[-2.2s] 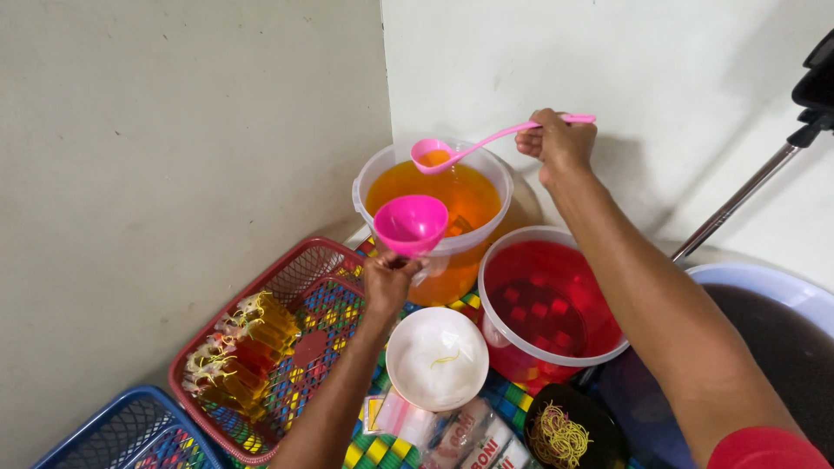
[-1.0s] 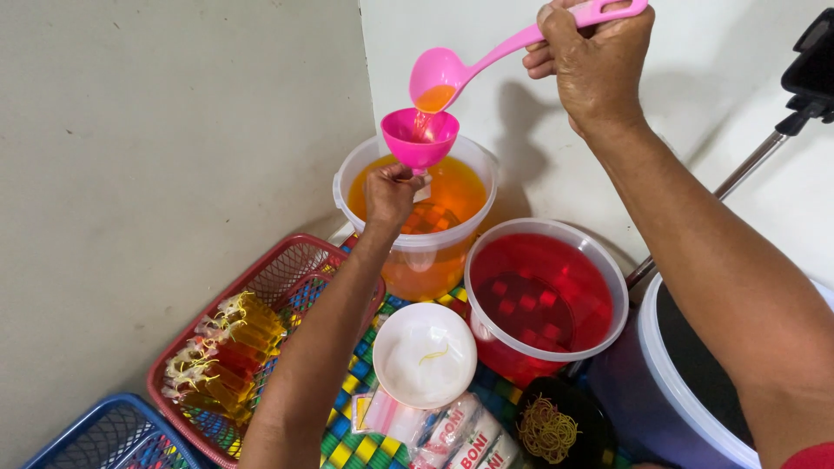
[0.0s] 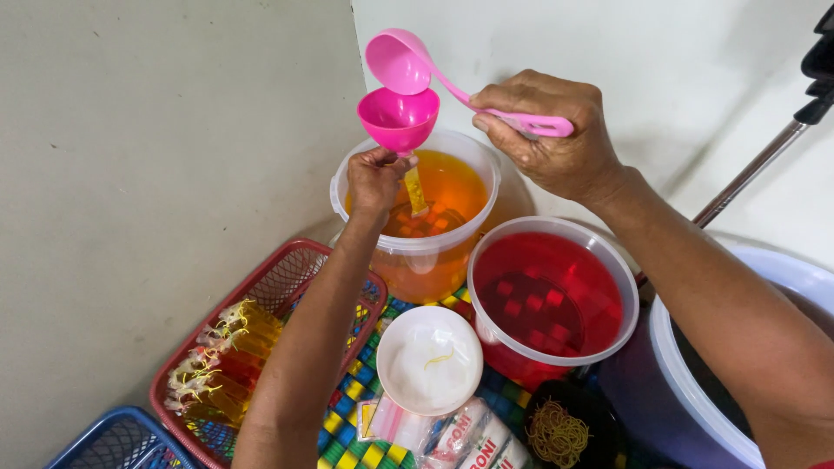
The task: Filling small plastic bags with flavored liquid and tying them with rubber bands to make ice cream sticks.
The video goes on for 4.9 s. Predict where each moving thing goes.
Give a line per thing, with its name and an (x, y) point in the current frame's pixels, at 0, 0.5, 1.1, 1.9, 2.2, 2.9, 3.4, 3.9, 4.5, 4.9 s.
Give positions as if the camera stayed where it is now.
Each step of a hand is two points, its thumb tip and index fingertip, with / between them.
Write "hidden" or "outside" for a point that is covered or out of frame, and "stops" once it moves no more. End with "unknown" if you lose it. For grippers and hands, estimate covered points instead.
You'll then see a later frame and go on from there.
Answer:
pink plastic ladle: (446, 83) (485, 139) (479, 167) (466, 43) (463, 48) (482, 82) (473, 185) (434, 222) stops
magenta plastic funnel: (399, 120) (381, 116) (381, 123) (396, 136) (397, 132) (398, 130) (400, 128) (416, 175) (461, 332) (482, 346)
small narrow plastic bag: (414, 189) (403, 187) (401, 192) (407, 202) (406, 198) (408, 197) (401, 197) (427, 253) (461, 390) (464, 407)
left hand: (411, 160)/(409, 154) (399, 159)/(394, 153) (400, 164)/(393, 159) (403, 176)/(404, 173) (403, 173)/(406, 167) (405, 172)/(406, 164) (407, 172)/(399, 159) (429, 226)/(421, 215) (470, 361)/(461, 348) (475, 375)/(469, 370)
right hand: (482, 119)/(478, 104) (514, 135)/(514, 127) (501, 164)/(500, 158) outside outside/(534, 7) (556, 55)/(556, 56) (521, 168)/(530, 176) (544, 212)/(531, 227) (496, 402)/(491, 355) (508, 430)/(521, 407)

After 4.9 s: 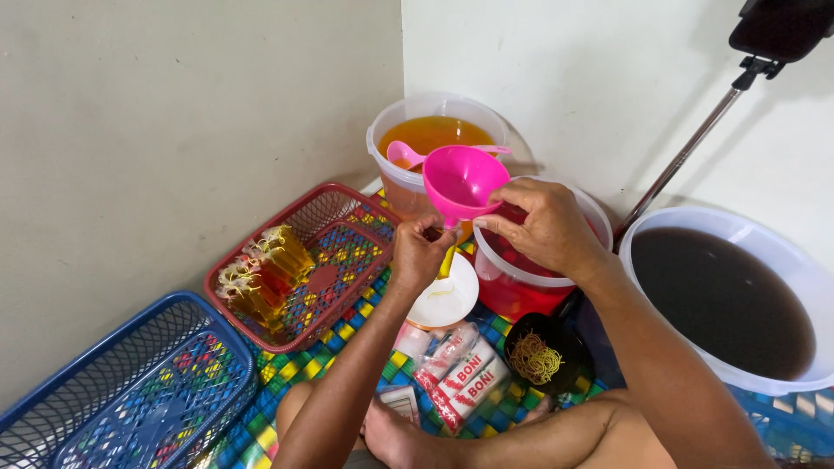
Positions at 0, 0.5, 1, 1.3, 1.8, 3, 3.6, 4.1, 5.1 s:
magenta plastic funnel: (464, 184) (494, 167) (446, 245) (438, 275) (439, 264) stops
small narrow plastic bag: (447, 258) (451, 253) (423, 254) (419, 262) (442, 280) (470, 308) (472, 349) (470, 360) (461, 352)
left hand: (458, 234)/(454, 230) (461, 228)/(460, 230) (427, 237)/(427, 231) (417, 250)/(418, 248) (436, 273)/(441, 271) (462, 287)/(466, 276) (460, 321)/(478, 329) (463, 339)/(472, 341) (450, 357)/(445, 364)
right hand: (475, 224)/(486, 208) (501, 206)/(515, 195) (449, 266)/(456, 259) (441, 286)/(444, 276) (454, 275)/(443, 263) (468, 298)/(466, 294) (469, 319)/(468, 324) (471, 337)/(472, 339) (511, 337)/(509, 336)

